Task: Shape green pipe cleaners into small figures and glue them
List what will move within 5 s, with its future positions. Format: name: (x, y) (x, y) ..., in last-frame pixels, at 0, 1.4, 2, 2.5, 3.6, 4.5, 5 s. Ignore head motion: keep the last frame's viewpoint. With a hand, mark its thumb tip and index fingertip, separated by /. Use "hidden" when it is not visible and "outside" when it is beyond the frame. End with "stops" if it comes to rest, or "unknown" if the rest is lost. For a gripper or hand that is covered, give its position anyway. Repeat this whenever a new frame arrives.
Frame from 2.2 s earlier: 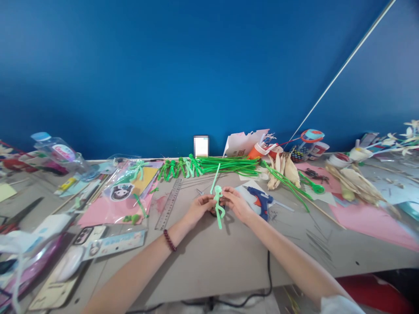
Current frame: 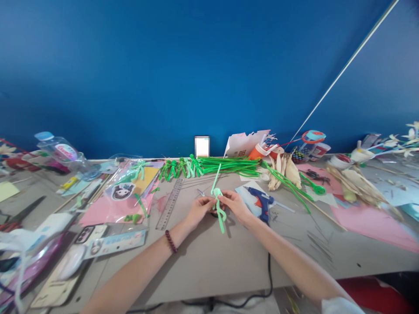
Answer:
light green pipe cleaner figure: (219, 208) (217, 202) (214, 197) (213, 196) (212, 195) (186, 163) (179, 163)
left hand: (219, 201)/(219, 205) (214, 198)/(214, 202) (209, 193)/(211, 198) (214, 198)/(213, 197) (212, 196)/(213, 198) (215, 200)/(216, 200) (213, 202)/(216, 204)
right hand: (218, 197)/(218, 199) (223, 191)/(221, 193) (216, 201)/(215, 198) (216, 200)/(216, 198) (221, 191)/(218, 187) (186, 159)/(188, 157) (174, 155)/(174, 154)

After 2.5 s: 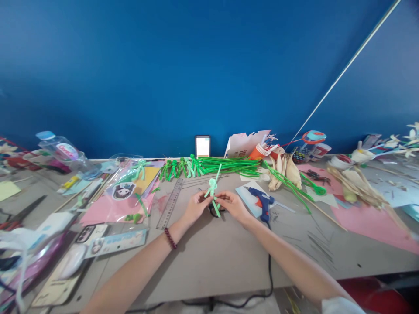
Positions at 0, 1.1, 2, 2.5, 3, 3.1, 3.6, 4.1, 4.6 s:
light green pipe cleaner figure: (213, 196) (213, 195) (187, 163) (180, 163) (180, 166) stops
black-handled scissors: (215, 209) (215, 209) (215, 209) (215, 209) (215, 209) (215, 209) (213, 205) (204, 207) (182, 205)
left hand: (215, 198)/(214, 197) (213, 196)/(214, 198) (216, 200)/(216, 200) (214, 202)/(216, 204) (214, 202)/(217, 203) (214, 202)/(217, 203) (218, 210)/(220, 208) (216, 220)/(218, 217) (190, 220)/(194, 220)
right hand: (216, 200)/(216, 198) (221, 191)/(219, 187) (187, 159)/(189, 157) (175, 155)/(175, 153) (182, 156)/(179, 156) (183, 158)/(179, 158) (240, 199)/(236, 199) (256, 215)/(250, 210) (220, 188)/(210, 188)

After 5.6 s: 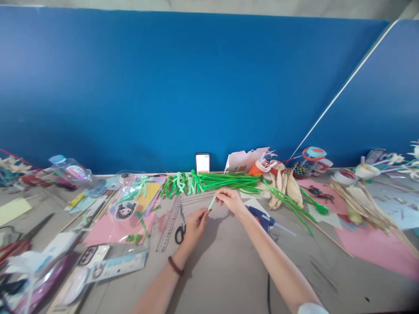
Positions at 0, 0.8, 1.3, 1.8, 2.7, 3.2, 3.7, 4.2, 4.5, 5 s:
right hand: (216, 194)/(216, 197) (228, 186)/(227, 188) (228, 186)/(227, 188) (235, 194)/(236, 196) (236, 174)/(238, 170) (223, 189)/(219, 188) (225, 183)/(221, 184) (224, 187)/(219, 184) (219, 184)/(214, 180) (216, 178)/(214, 177)

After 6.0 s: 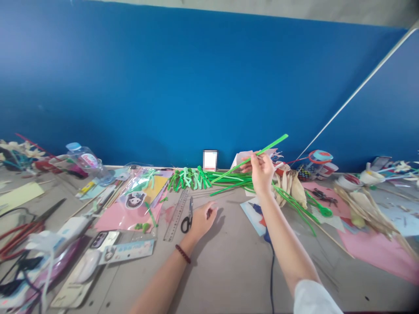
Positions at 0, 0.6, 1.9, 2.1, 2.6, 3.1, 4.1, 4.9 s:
green pipe cleaner: (252, 158) (222, 203) (218, 239) (214, 237) (213, 239) (214, 242) (209, 235) (209, 234)
left hand: (216, 209)/(218, 204) (203, 197)/(207, 198) (219, 208)/(220, 210) (220, 209)/(222, 211) (221, 209)/(222, 214) (222, 211)/(221, 215) (222, 209)/(222, 214) (220, 208)/(220, 213)
right hand: (252, 156)/(250, 157) (235, 198)/(234, 198) (226, 205)/(227, 204) (225, 206)/(226, 204) (224, 206)/(224, 204) (223, 207)/(222, 206) (222, 208)/(221, 208) (222, 210)/(217, 208)

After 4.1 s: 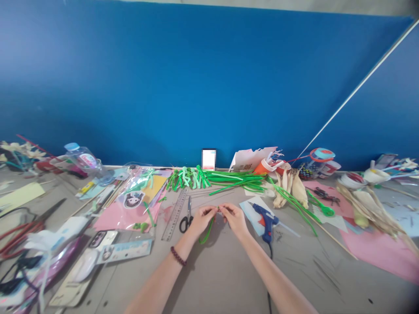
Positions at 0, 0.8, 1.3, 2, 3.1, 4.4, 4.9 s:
green pipe cleaner: (207, 235) (207, 234) (207, 233) (206, 230) (207, 230) (218, 206) (220, 204)
right hand: (220, 208)/(219, 208) (220, 210)/(215, 208) (219, 210)/(216, 206) (218, 212)/(216, 210) (219, 214)/(218, 212) (231, 200)/(231, 202) (235, 199)/(235, 200)

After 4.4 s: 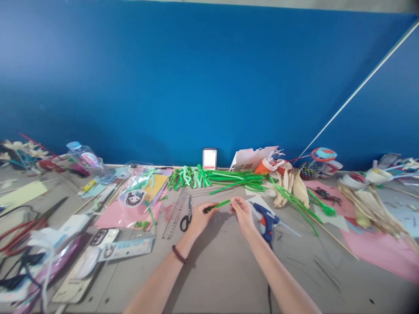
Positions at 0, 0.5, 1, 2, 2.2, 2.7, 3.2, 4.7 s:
green pipe cleaner: (219, 205) (221, 203) (223, 202) (226, 200) (226, 200) (224, 198) (204, 204) (205, 208)
left hand: (218, 209)/(218, 206) (217, 208)/(218, 207) (216, 207)/(217, 206) (211, 206)/(217, 204) (212, 207)/(217, 203) (212, 203)/(212, 198) (201, 196)/(204, 198) (209, 201)/(211, 199)
right hand: (232, 199)/(232, 201) (235, 198)/(236, 200) (239, 196)/(239, 198) (241, 195)/(242, 197) (242, 195)/(242, 197) (239, 197)/(241, 198) (221, 210)/(221, 211) (236, 165)/(232, 163)

